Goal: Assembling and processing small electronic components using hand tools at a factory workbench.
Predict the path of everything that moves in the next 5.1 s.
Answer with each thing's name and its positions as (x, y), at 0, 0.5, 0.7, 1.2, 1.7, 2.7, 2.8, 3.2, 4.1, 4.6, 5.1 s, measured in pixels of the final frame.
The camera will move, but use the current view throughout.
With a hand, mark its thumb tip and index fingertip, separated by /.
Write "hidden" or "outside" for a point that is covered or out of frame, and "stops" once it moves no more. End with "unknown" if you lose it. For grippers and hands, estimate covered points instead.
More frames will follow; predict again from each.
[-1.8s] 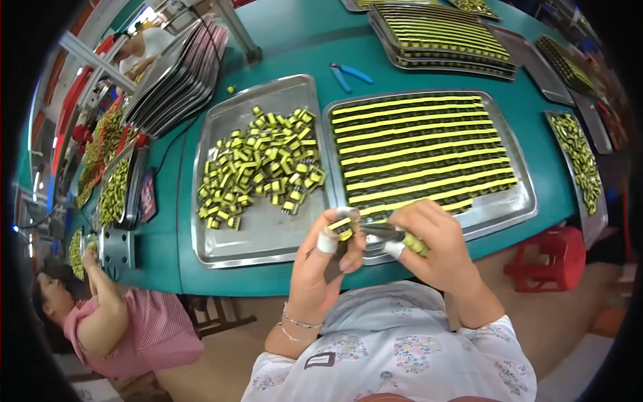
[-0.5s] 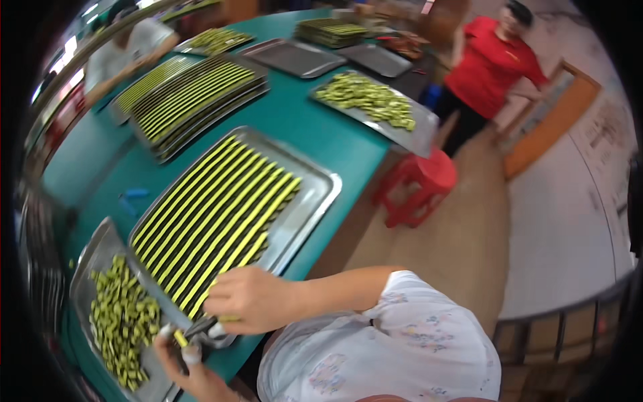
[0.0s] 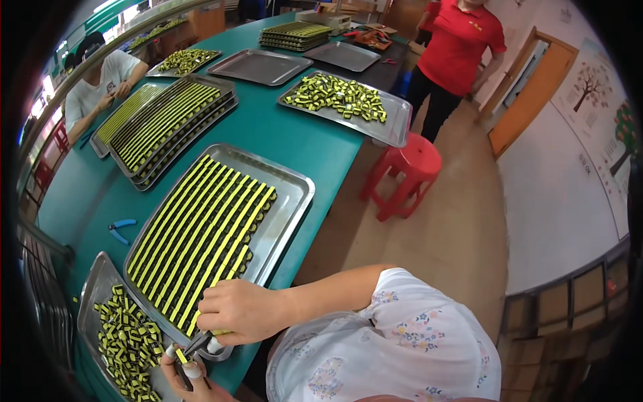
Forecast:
pliers with yellow-taped handles: (204, 339) (206, 344) (205, 344) (205, 345) (206, 343) (219, 328) (223, 330) (221, 332) (219, 325) (219, 326) (216, 314)
small yellow and black transformer: (182, 356) (184, 362) (184, 362) (185, 362) (186, 359) (163, 379) (167, 375) (184, 366) (194, 349) (193, 351) (189, 354)
left hand: (182, 357)/(170, 342) (184, 363)/(176, 349) (184, 363)/(176, 350) (183, 363)/(174, 350) (187, 360)/(178, 350) (166, 377)/(153, 374) (169, 373)/(155, 369) (187, 366)/(164, 355) (203, 349)/(184, 342) (203, 352)/(185, 343) (186, 357)/(178, 337)
right hand: (222, 339)/(216, 325) (223, 343)/(217, 332) (223, 344)/(217, 332) (225, 344)/(216, 333) (226, 343)/(215, 332) (235, 333)/(227, 319) (238, 333)/(229, 320) (232, 337)/(219, 323) (231, 326)/(210, 320) (228, 327)/(208, 322) (222, 333)/(206, 320)

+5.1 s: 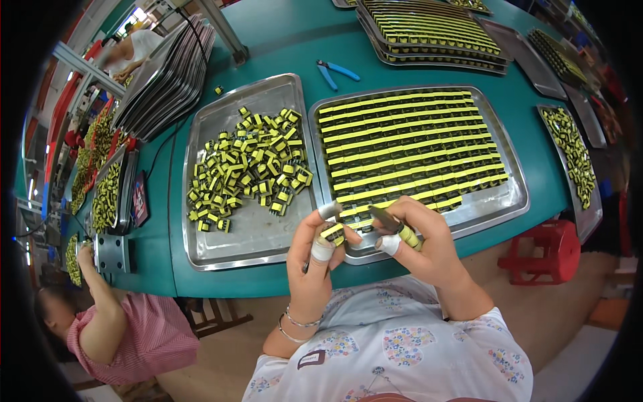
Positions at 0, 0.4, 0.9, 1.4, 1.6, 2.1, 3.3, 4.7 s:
pliers with yellow-taped handles: (396, 226) (378, 228) (393, 240) (386, 244) (385, 246) (387, 243) (391, 241) (369, 263)
small square metal plate: (308, 259) (343, 271) (319, 255) (319, 258) (319, 260) (321, 260) (302, 252) hidden
small yellow and black transformer: (334, 235) (353, 244) (343, 236) (342, 238) (343, 239) (344, 240) (358, 255) (338, 266)
left hand: (332, 237)/(334, 209) (335, 235)/(352, 206) (343, 244)/(346, 218) (354, 247)/(338, 218) (355, 249)/(337, 221) (354, 248)/(334, 222) (243, 241)/(285, 200) unknown
right hand: (381, 245)/(380, 221) (364, 245)/(348, 232) (391, 254)/(380, 227) (389, 255)/(379, 231) (386, 256)/(380, 232) (389, 254)/(382, 232) (359, 267)/(357, 240) (355, 273)/(343, 255)

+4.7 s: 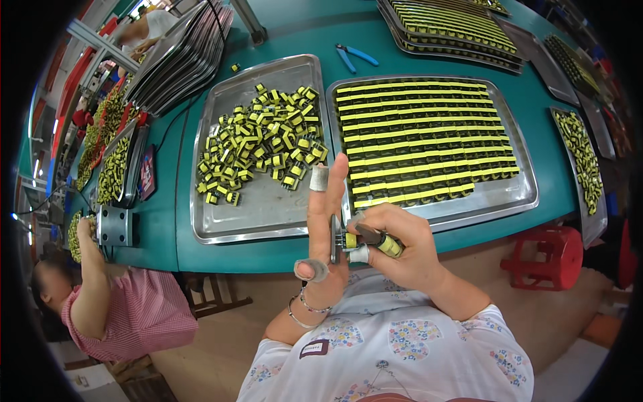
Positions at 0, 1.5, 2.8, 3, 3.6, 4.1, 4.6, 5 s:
pliers with yellow-taped handles: (381, 240) hidden (488, 208) (419, 260) (396, 260) (388, 229) (390, 229) (392, 226)
small square metal plate: hidden hidden (282, 198) (282, 203) (291, 224) (315, 236) (321, 240) (320, 236)
small yellow and black transformer: (350, 240) hidden hidden (480, 186) stops
small yellow and black transformer: (290, 182) (290, 182) (293, 185) (294, 185) (323, 211) (346, 220) stops
right hand: (366, 251)/(356, 230) (368, 260)/(356, 247) (467, 216)/(475, 195) (403, 274)/(404, 251) (387, 272)/(388, 253) (392, 240)/(391, 220) (391, 240)/(392, 222) (395, 236)/(392, 216)

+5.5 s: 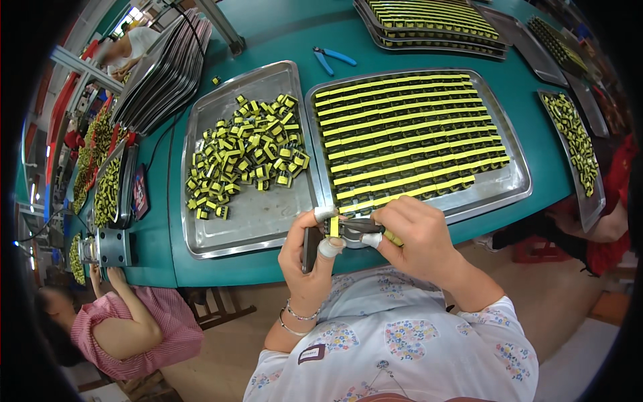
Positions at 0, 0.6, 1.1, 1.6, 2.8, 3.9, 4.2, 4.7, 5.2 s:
pliers with yellow-taped handles: (376, 229) (365, 220) (366, 221) (349, 228) (396, 181) (362, 234) (427, 222) (451, 222) (387, 224)
small square metal plate: (310, 249) (302, 254) (290, 255) (293, 281) (303, 197) (314, 223) (368, 208) (412, 197) (327, 213)
small yellow and black transformer: (334, 227) (336, 238) (333, 238) (314, 247) (348, 193) hidden hidden (447, 201) (351, 212)
left hand: (336, 236)/(325, 212) (318, 229)/(327, 201) (310, 238)/(303, 220) (309, 250)/(293, 248) (273, 182)/(304, 137) (285, 208)/(313, 154) (353, 182)/(371, 134) (378, 174)/(401, 131) (263, 205)/(326, 147)
right hand: (377, 239)/(376, 220) (346, 241)/(331, 227) (345, 246)/(332, 223) (329, 250)/(323, 229) (367, 200)/(365, 172) (363, 244)/(371, 217) (416, 237)/(437, 209) (434, 225)/(440, 190) (373, 228)/(354, 199)

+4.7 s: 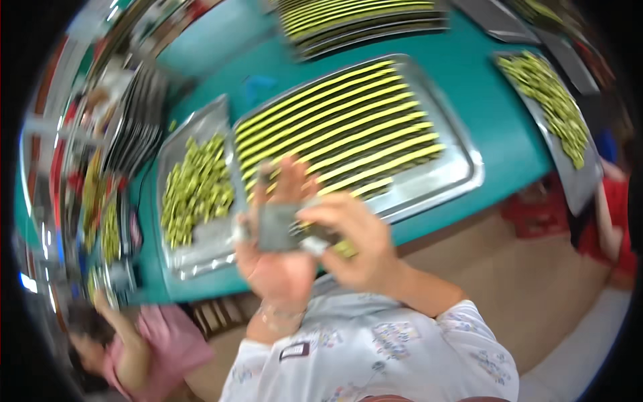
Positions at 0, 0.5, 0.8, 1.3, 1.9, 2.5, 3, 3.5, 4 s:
pliers with yellow-taped handles: (335, 241) (276, 249) (243, 264) (239, 259) (259, 262) (324, 236) (437, 166) (456, 165) (446, 162)
small square metal plate: (278, 227) (220, 249) (197, 267) (198, 268) (217, 258) (211, 254) hidden hidden hidden
small yellow and black transformer: (304, 228) (253, 243) (228, 258) (226, 260) (242, 255) (307, 228) (417, 156) (437, 154) hidden
left hand: (232, 219)/(264, 166) (177, 249)/(220, 193) (167, 272)/(199, 216) (170, 278)/(201, 216) (184, 253)/(226, 203) (204, 239)/(208, 216) (166, 236)/(158, 223) (180, 236)/(172, 222) (204, 248)/(193, 232)
right hand: (322, 244)/(305, 215) (275, 252)/(243, 233) (250, 266)/(218, 252) (242, 263)/(218, 253) (263, 259)/(230, 248) (312, 230)/(300, 217) (412, 167)/(433, 135) (429, 159)/(445, 140) (417, 160)/(434, 139)

